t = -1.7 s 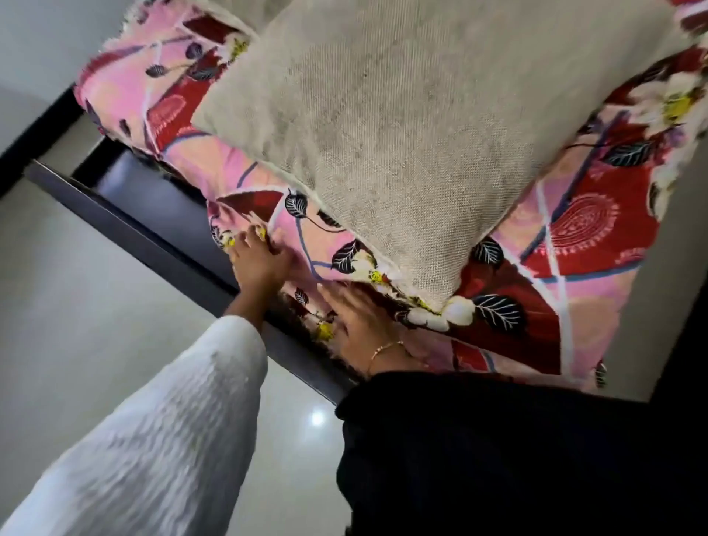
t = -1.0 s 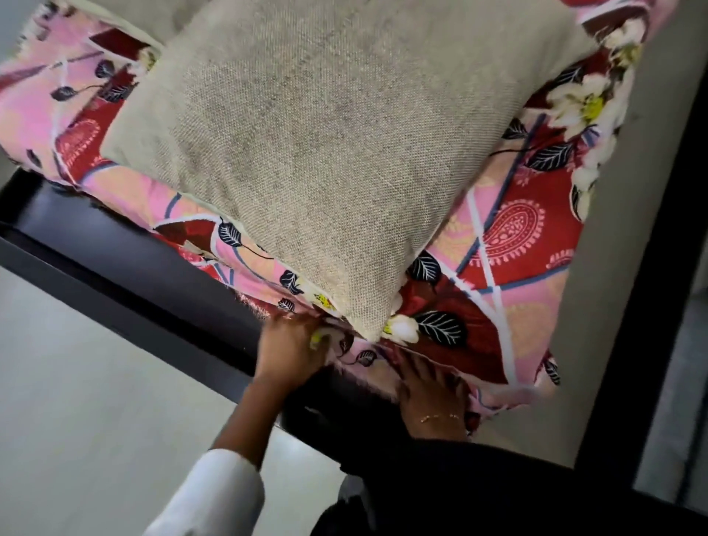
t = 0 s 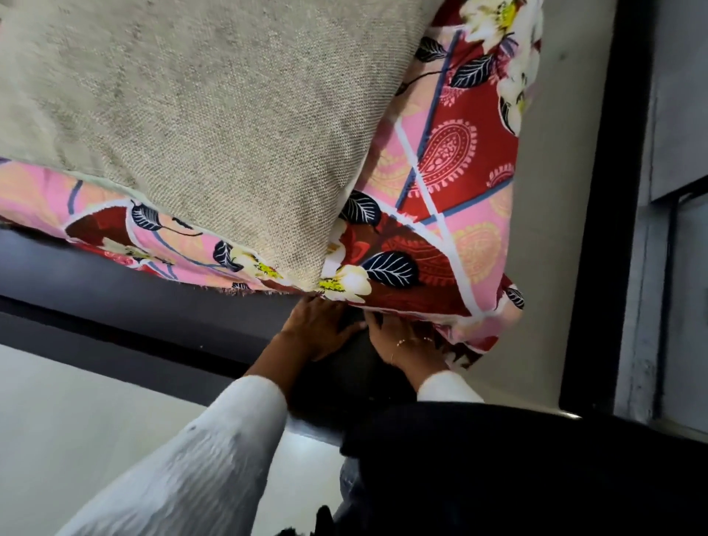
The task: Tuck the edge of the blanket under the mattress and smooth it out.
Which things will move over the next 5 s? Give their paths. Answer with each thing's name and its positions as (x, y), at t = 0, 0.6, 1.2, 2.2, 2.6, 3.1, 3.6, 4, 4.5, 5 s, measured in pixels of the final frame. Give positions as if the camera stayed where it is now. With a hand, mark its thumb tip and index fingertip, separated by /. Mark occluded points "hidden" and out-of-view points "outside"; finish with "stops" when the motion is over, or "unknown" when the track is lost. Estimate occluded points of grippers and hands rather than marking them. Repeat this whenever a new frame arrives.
pink and red floral blanket: (426, 227) (424, 200) (443, 137) outside outside outside outside outside outside outside
left hand: (371, 318)/(359, 292) (449, 350)/(457, 338) (476, 306)/(463, 286) (509, 178)/(503, 156) (484, 204)/(464, 194) (588, 69)/(569, 76) outside outside outside outside
right hand: (368, 308)/(378, 289) (471, 359)/(467, 351) (504, 312)/(462, 307) (527, 173)/(474, 209) (511, 181)/(484, 197) (625, 43)/(592, 69) outside outside outside outside

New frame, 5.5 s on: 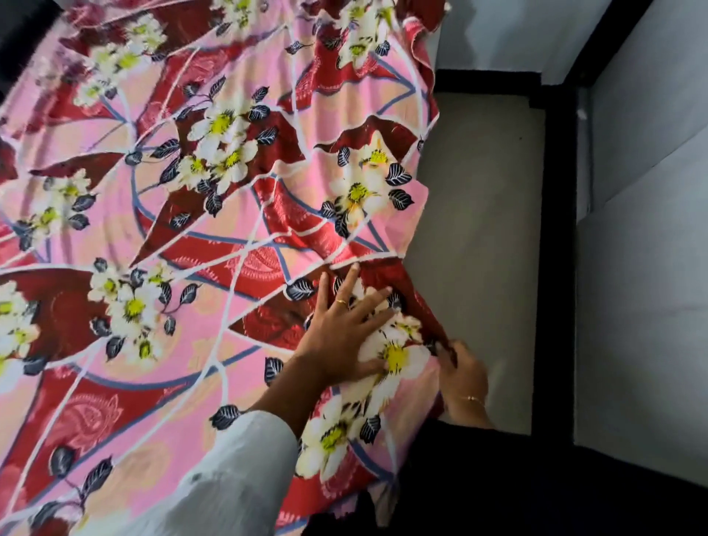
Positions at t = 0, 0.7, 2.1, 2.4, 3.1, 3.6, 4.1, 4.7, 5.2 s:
pink and red floral blanket: (216, 238) (236, 158) outside outside outside outside outside outside outside
left hand: (387, 362)/(387, 312) (388, 219)/(378, 191) outside outside outside outside outside outside outside
right hand: (437, 341)/(439, 355) (463, 175)/(457, 187) outside/(433, 4) outside outside outside outside outside outside

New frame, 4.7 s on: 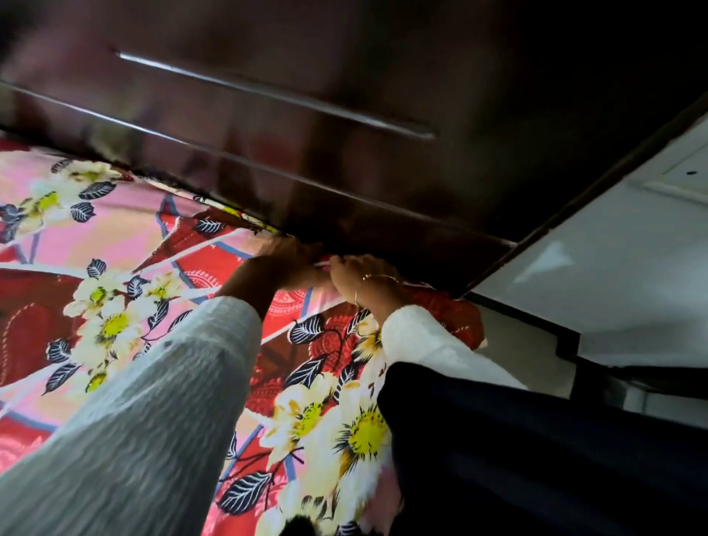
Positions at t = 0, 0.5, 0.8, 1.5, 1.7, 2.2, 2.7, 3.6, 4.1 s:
pink and red floral blanket: (149, 309) (183, 329) (218, 331) (203, 332) (198, 345) (45, 384) (7, 350) outside outside
left hand: (341, 276)/(330, 246) (434, 327)/(434, 293) (465, 324)/(438, 320) (470, 322)/(452, 311) (477, 319)/(457, 321) (228, 288)/(222, 263) (208, 272)/(195, 204) (72, 333)/(66, 317) unknown
right hand: (341, 255)/(341, 259) (429, 325)/(432, 302) (440, 307)/(433, 320) (444, 312)/(432, 315) (473, 323)/(465, 330) (247, 303)/(251, 285) (179, 232)/(208, 203) (73, 281)/(69, 245) unknown

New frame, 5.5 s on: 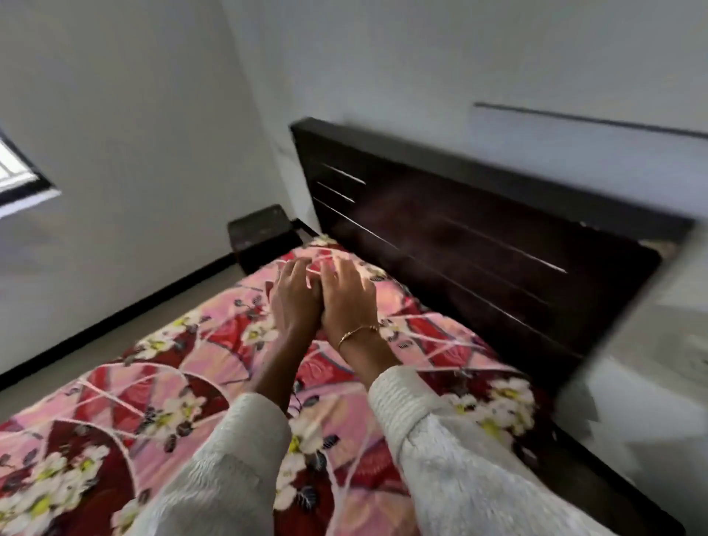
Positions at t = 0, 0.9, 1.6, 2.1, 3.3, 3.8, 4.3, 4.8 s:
pink and red floral blanket: (238, 370) (351, 364) (315, 332) (302, 329) (318, 318) (321, 319) (295, 345) (307, 370)
left hand: (312, 274)/(310, 264) (435, 382)/(433, 364) (373, 325)/(361, 310) (332, 288)/(329, 288) (326, 281)/(310, 271) (328, 282)/(311, 269) (333, 319)/(321, 315) (371, 403)/(363, 388)
right hand: (326, 290)/(322, 278) (429, 395)/(434, 373) (382, 322)/(394, 310) (338, 304)/(336, 293) (308, 258)/(310, 248) (323, 257)/(330, 246) (371, 294)/(384, 281) (411, 383)/(433, 377)

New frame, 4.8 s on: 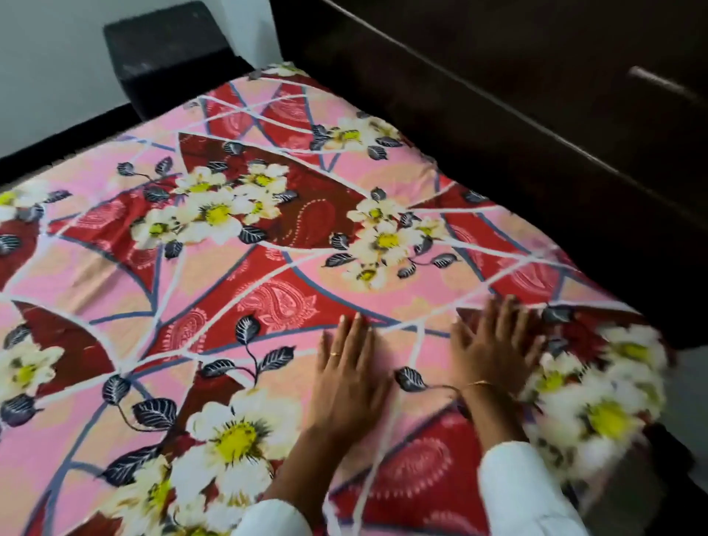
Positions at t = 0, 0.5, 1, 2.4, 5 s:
pink and red floral blanket: (265, 298) (301, 339) (159, 453) (28, 366) outside
left hand: (391, 363)/(368, 330) (471, 521)/(466, 450) outside outside unknown
right hand: (455, 324)/(483, 311) (487, 441)/(525, 423) outside (7, 272)/(31, 236) outside

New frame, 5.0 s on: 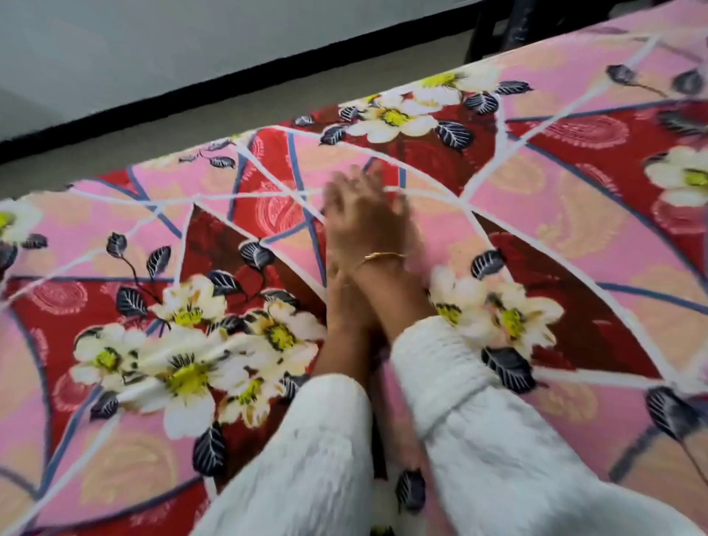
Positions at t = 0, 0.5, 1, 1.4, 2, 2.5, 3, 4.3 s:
pink and red floral blanket: (310, 298) (260, 433) (282, 448) (389, 519) outside outside outside (195, 329)
right hand: (324, 189)/(328, 177) (207, 353)/(223, 300) (292, 414)/(324, 367) outside outside outside unknown

